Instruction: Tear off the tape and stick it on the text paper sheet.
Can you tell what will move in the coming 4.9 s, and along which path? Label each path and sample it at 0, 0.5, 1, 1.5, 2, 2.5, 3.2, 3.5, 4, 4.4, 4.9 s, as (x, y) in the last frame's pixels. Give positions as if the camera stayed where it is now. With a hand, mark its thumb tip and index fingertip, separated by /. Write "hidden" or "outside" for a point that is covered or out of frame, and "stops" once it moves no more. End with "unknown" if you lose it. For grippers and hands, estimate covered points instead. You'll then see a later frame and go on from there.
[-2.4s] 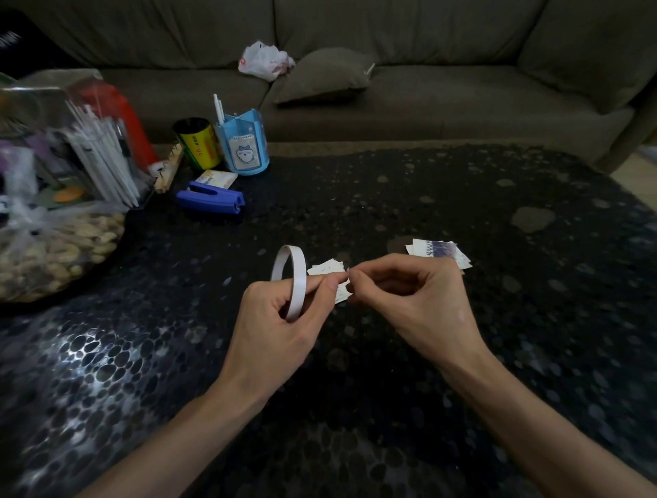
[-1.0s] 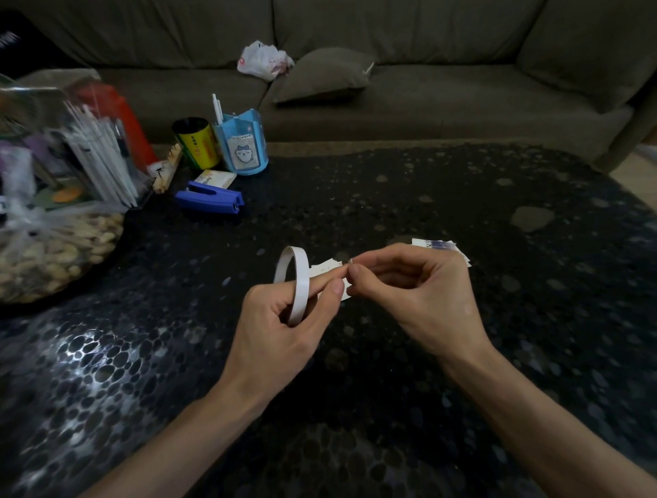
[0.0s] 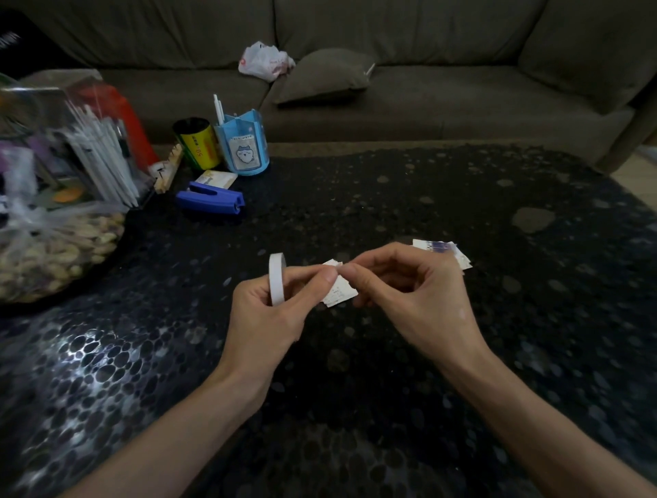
white tape roll: (277, 279) (265, 278) (287, 282) (290, 282) (296, 284) (289, 280) (294, 284) (295, 285) (294, 283) (296, 284) (290, 278)
small piece of tape: (339, 267) (321, 271) (342, 272) (346, 274) (352, 272) (350, 263) (351, 260) (351, 261) (351, 259) (352, 265) (345, 274)
left hand: (328, 278)/(336, 272) (314, 272)/(320, 271) (332, 290)/(346, 276) (332, 298)/(344, 279) (336, 300)/(351, 273) (339, 282)/(351, 263) (339, 294)/(349, 265) (339, 293)/(352, 269) (337, 292)/(349, 269) (336, 296)/(349, 275) (334, 294)/(345, 280)
right hand: (349, 273)/(352, 269) (342, 276)/(340, 277) (347, 282)/(347, 272) (350, 283)/(346, 271) (352, 284)/(354, 279) (356, 270)/(354, 271) (357, 271)/(354, 265) (356, 273)/(354, 266) (358, 271)/(354, 264) (359, 275)/(353, 270) (353, 282)/(347, 273)

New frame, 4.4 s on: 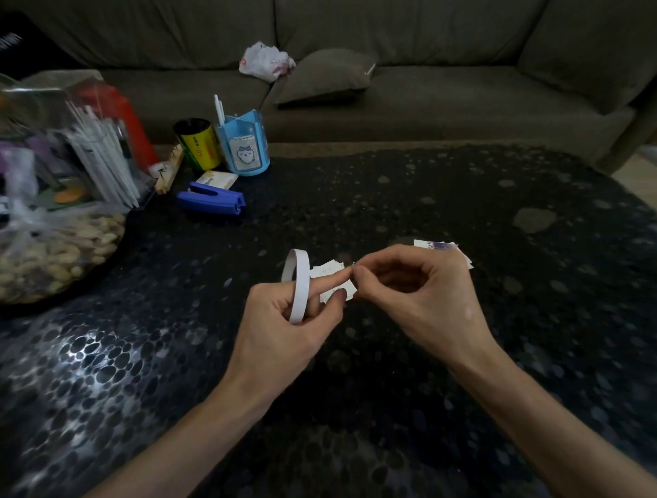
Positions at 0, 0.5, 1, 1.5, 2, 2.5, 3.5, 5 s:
white tape roll: (297, 284) (291, 279) (294, 277) (291, 275) (288, 272) (286, 271) (286, 276) (264, 271)
small piece of tape: (353, 266) (346, 274) (347, 278) (348, 276) (347, 273) (347, 268) (346, 265) (313, 257)
left hand: (338, 297)/(351, 276) (335, 294)/(347, 281) (335, 297)/(348, 281) (335, 294)/(347, 280) (335, 287)/(343, 280) (343, 280)/(351, 270) (334, 280)/(344, 273) (302, 275)/(315, 261)
right hand: (360, 276)/(354, 270) (355, 283)/(348, 273) (355, 288)/(348, 278) (354, 286)/(347, 279) (353, 283)/(350, 280) (353, 278)/(352, 277) (367, 267)/(364, 268) (332, 286)/(332, 263)

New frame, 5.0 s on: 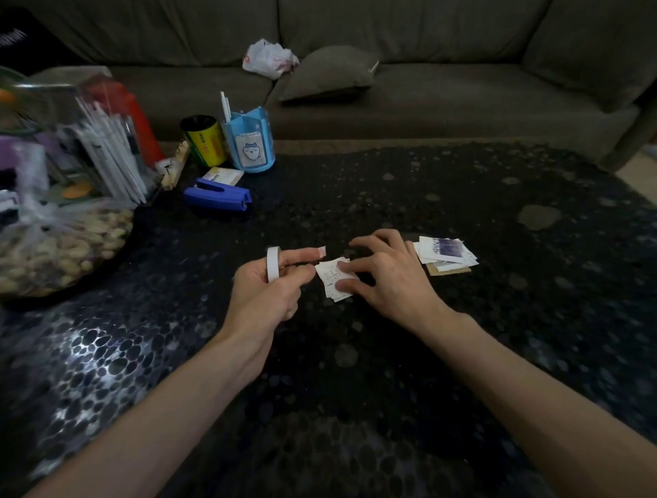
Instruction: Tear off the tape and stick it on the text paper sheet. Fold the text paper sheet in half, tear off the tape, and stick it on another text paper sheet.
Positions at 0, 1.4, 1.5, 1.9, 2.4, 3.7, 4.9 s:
white tape roll: (273, 265) (296, 274) (293, 274) (293, 273) (298, 277) (307, 298) (292, 288)
small piece of tape: (321, 252) (345, 270) (342, 268) (344, 268) (353, 271) hidden hidden
white paper sheet with printed text: (337, 278) (355, 327) stops
left hand: (311, 270)/(324, 256) (331, 288)/(347, 278) (329, 287)/(345, 277) (329, 286)/(344, 276) (320, 291)/(333, 271) (343, 335)/(345, 297) (348, 320)/(337, 305)
right hand: (339, 281)/(339, 258) (355, 292)/(342, 275) (353, 289)/(340, 273) (354, 277)/(348, 271) (367, 266)/(364, 270) (353, 314)/(353, 293) (355, 313)/(361, 289)

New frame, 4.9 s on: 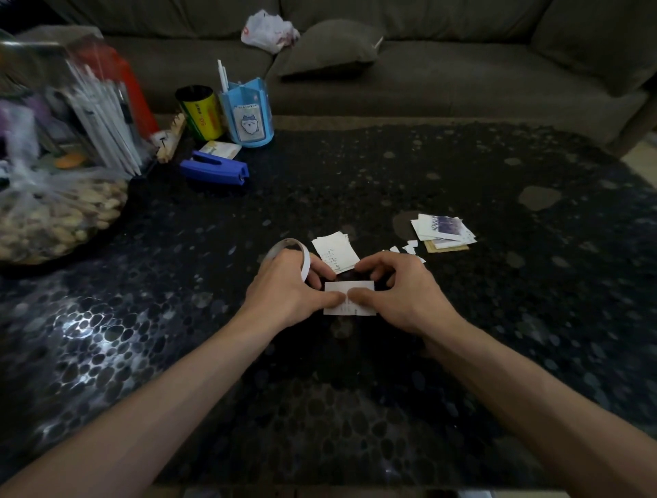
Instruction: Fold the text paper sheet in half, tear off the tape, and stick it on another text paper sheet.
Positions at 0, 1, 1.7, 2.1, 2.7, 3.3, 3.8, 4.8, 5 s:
white tape roll: (288, 261) (290, 262) (280, 262) (265, 243) (275, 247) (272, 250) (276, 258) (287, 263) (286, 263)
white paper sheet with handwriting: (336, 253) (336, 253) (335, 251) (331, 254) (338, 262) (348, 286) (344, 296) stops
left hand: (344, 293)/(334, 278) (339, 295)/(335, 277) (330, 285)/(326, 283) (314, 244)/(315, 241) (328, 261)/(321, 255) (315, 265)/(315, 266) (321, 290)/(319, 275) (333, 298)/(334, 289) (334, 300)/(335, 289)
right hand: (352, 287)/(359, 264) (363, 275)/(361, 263) (329, 258)/(338, 240) (330, 261)/(329, 236) (353, 252)/(356, 256) (362, 273)/(361, 271) (357, 280)/(359, 268) (343, 294)/(356, 272) (331, 289)/(354, 266)

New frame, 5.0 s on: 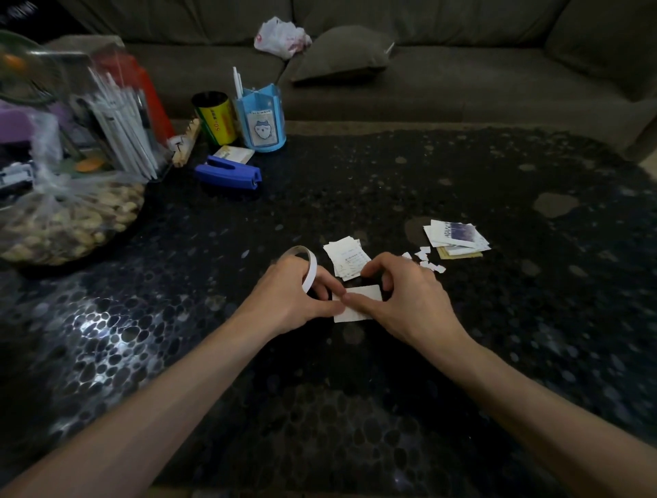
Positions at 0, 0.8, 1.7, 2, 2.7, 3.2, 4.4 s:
white tape roll: (299, 268) (299, 266) (299, 250) (306, 253) (309, 253) stops
white paper sheet with handwriting: (358, 303) (360, 305) (354, 265) (353, 261) (358, 264) (357, 267) (363, 267)
left hand: (346, 306)/(347, 295) (348, 307)/(345, 285) (350, 260)/(350, 257) (351, 260)/(351, 258) (353, 260)/(357, 266) (355, 259)/(357, 265) (357, 260)/(363, 264)
right hand: (343, 295)/(366, 272) (366, 293)/(372, 289) (360, 264)/(359, 267) (362, 262)/(355, 265) (363, 260)/(356, 257) (365, 255)/(357, 253) (370, 255)/(364, 253)

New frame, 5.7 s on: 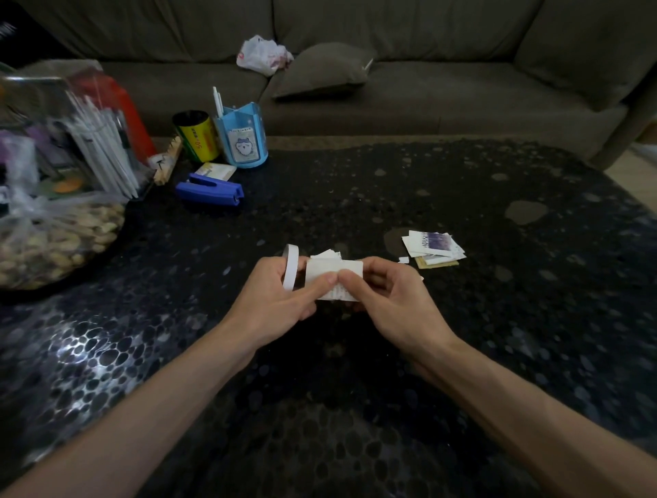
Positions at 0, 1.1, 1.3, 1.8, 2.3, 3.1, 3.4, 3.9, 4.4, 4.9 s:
white tape roll: (291, 267) (301, 255) (301, 253) (306, 254) (310, 255) (313, 259) (328, 261) (261, 246) (253, 245) (265, 249)
white paper sheet with handwriting: (335, 279) (432, 241) stops
small piece of tape: hidden hidden hidden hidden hidden (343, 213) (335, 212) (329, 239) (313, 240) (317, 243)
left hand: (331, 272)/(336, 270) (324, 256)/(331, 267) (322, 270)/(324, 287) (325, 273)/(326, 299) (315, 250)/(330, 269) (302, 238)/(323, 265) (322, 242)/(343, 275) (310, 243)/(314, 231) (308, 244)/(308, 238) (314, 245)/(316, 240)
right hand: (343, 272)/(337, 268) (337, 252)/(333, 232) (323, 259)/(321, 236) (329, 261)/(330, 254) (337, 252)/(337, 221) (343, 220)/(338, 218) (338, 245)/(337, 212) (338, 273)/(326, 242) (322, 283)/(310, 242) (331, 255)/(336, 229)

